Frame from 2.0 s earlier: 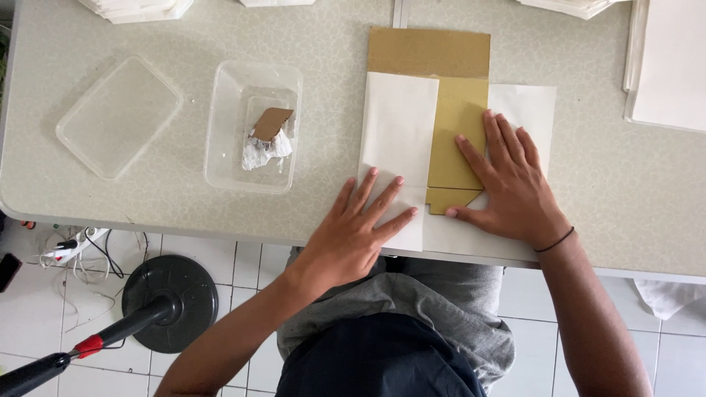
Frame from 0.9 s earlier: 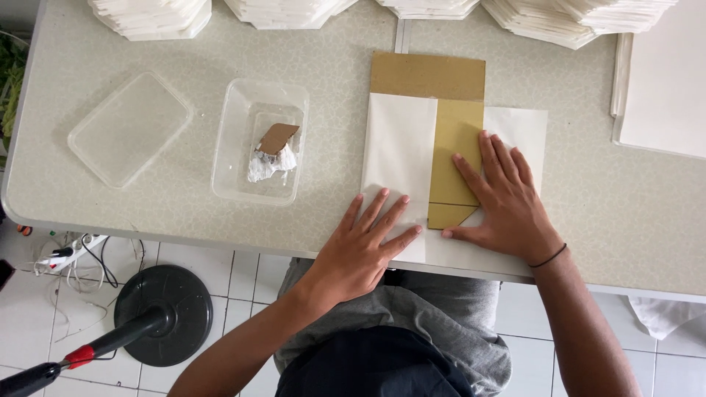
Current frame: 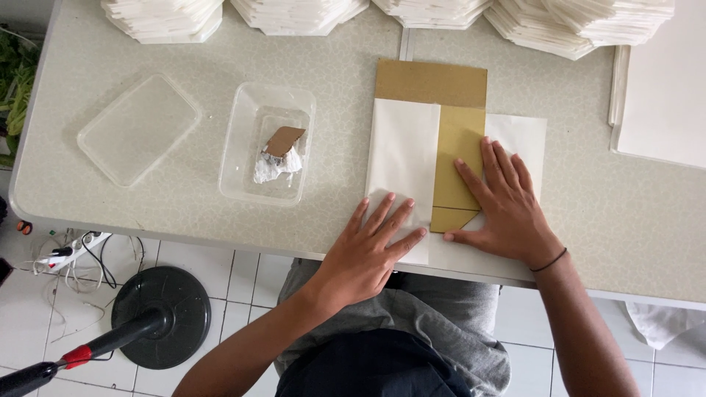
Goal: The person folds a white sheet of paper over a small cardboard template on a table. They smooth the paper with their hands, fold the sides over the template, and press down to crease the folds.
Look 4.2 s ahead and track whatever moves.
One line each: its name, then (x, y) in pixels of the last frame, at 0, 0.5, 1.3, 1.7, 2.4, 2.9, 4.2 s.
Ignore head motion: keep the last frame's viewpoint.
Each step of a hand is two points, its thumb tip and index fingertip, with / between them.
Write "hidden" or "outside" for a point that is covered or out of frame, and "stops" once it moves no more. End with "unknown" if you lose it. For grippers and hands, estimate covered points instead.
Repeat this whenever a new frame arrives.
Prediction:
left hand: (384, 259)/(425, 231) (390, 262)/(424, 233) (375, 187)/(392, 153) (368, 247)/(391, 213) (394, 219)/(409, 184) (394, 259)/(420, 217) (401, 261)/(439, 227)
right hand: (442, 239)/(457, 162) (385, 144)/(371, 109) (386, 132)/(365, 106) (386, 129)/(366, 107) (389, 129)/(369, 104) (390, 128)/(372, 105) (480, 73)/(456, 50)

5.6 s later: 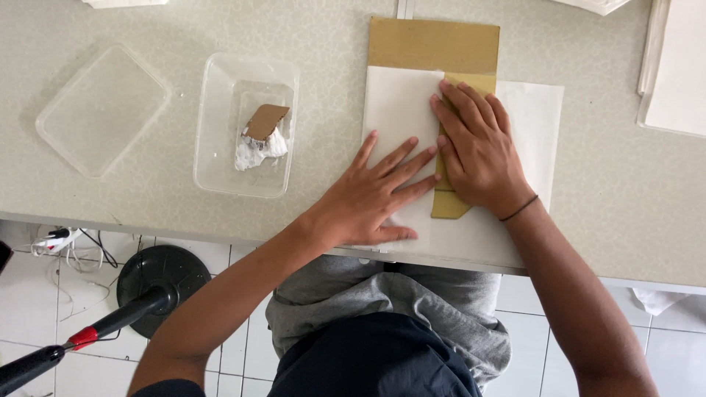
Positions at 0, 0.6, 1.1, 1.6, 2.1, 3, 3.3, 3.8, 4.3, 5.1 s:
white paper sheet: (459, 164) (453, 145) stops
gold cardboard template: (432, 118) (428, 96) (427, 95) (426, 95) (425, 95) stops
left hand: (421, 231)/(443, 173) (387, 233)/(419, 190) (379, 223)/(388, 220) (385, 222)/(384, 227) (393, 223)/(391, 234) (399, 229)/(397, 234) (393, 230)/(396, 232) (363, 234)/(376, 228) (424, 142)/(429, 89) (424, 145)/(427, 91)
right hand: (440, 136)/(433, 97) (436, 118)/(430, 77) (435, 117)/(430, 77) (435, 116)/(430, 76) (435, 115)/(430, 77) (428, 118)/(427, 77) (428, 119)/(428, 76) (427, 119)/(428, 77) (436, 114)/(439, 71) (515, 129)/(535, 123)

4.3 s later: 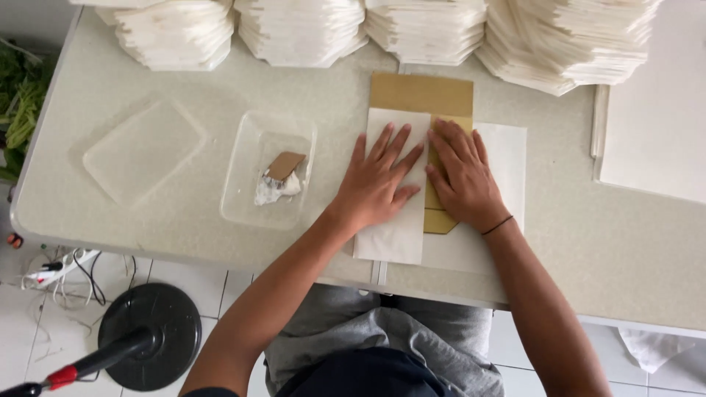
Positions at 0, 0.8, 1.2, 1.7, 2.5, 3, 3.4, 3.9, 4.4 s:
white paper sheet: (441, 191) (439, 193) (417, 189) stops
left hand: (419, 189)/(423, 147) (419, 191)/(421, 148) (416, 185)/(421, 150) (405, 177)/(417, 139) (404, 176)/(417, 152) (402, 175)/(413, 140) (402, 176)/(420, 150) (409, 183)/(422, 156) (416, 188)/(423, 155)
right hand: (429, 166)/(431, 133) (493, 181)/(510, 177) (446, 192)/(447, 205) (438, 193)/(432, 206) (433, 274)/(456, 210) (434, 264)/(433, 211) (424, 261)/(418, 216) (422, 256)/(412, 220) (410, 266)/(415, 217)

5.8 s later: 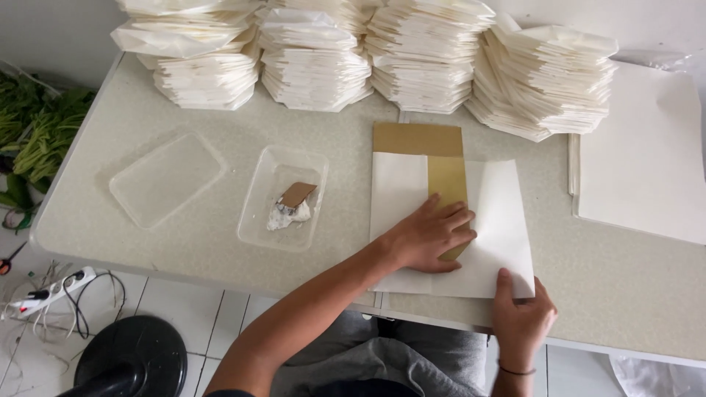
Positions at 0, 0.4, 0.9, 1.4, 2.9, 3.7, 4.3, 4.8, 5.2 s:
white paper sheet: (447, 226) (445, 230) (444, 231) (445, 230) (435, 235) (421, 231) stops
left hand: (458, 269)/(468, 236) (457, 270)/(471, 240) (456, 265)/(465, 242) (454, 264)/(462, 241) (423, 224)/(421, 187) (412, 214)/(417, 182) (412, 206)/(409, 172) (392, 310)/(411, 252) (389, 286)/(408, 270)
right hand: (504, 272)/(505, 284) (505, 226)/(515, 218) (503, 226)/(510, 236) (503, 226)/(510, 233) (478, 236)/(464, 225) (426, 233)/(423, 236) (448, 201)/(459, 177) stops

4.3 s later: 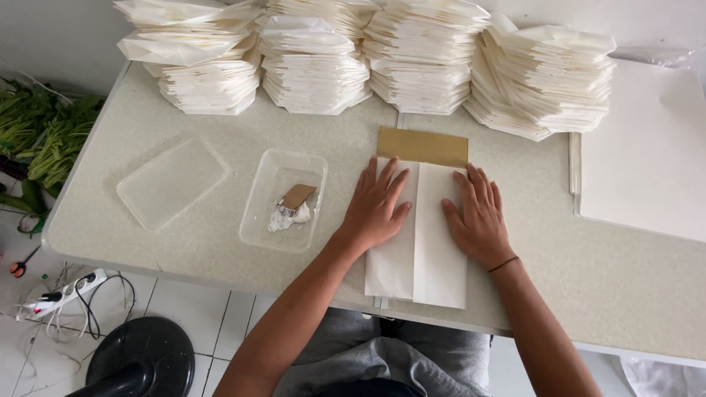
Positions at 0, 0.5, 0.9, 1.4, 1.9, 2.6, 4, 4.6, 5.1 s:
left hand: (409, 205)/(406, 172) (389, 308)/(408, 251) (387, 285)/(405, 269) (393, 298)/(406, 278) (395, 307)/(405, 283) (381, 213)/(371, 181) (405, 210)/(410, 176) (407, 211)/(416, 181) (412, 209)/(418, 177)
right hand: (444, 200)/(456, 176) (443, 201)/(455, 178) (440, 202)/(454, 178) (439, 200)/(452, 177) (420, 204)/(420, 176) (412, 205)/(411, 175) (412, 203)/(412, 173) (430, 199)/(426, 172) (415, 207)/(420, 175)

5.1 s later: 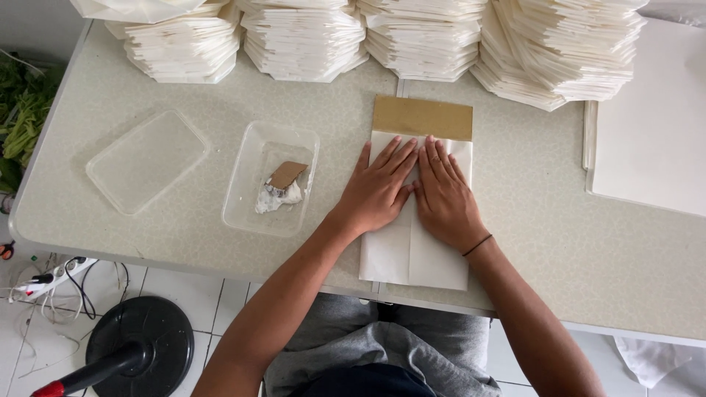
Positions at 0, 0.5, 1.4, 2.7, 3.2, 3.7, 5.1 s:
right hand: (415, 185)/(420, 150) (409, 204)/(411, 168) (435, 185)/(463, 152) (395, 216)/(404, 168) (436, 259)/(417, 216) (437, 193)/(456, 152) (432, 167)/(453, 130)

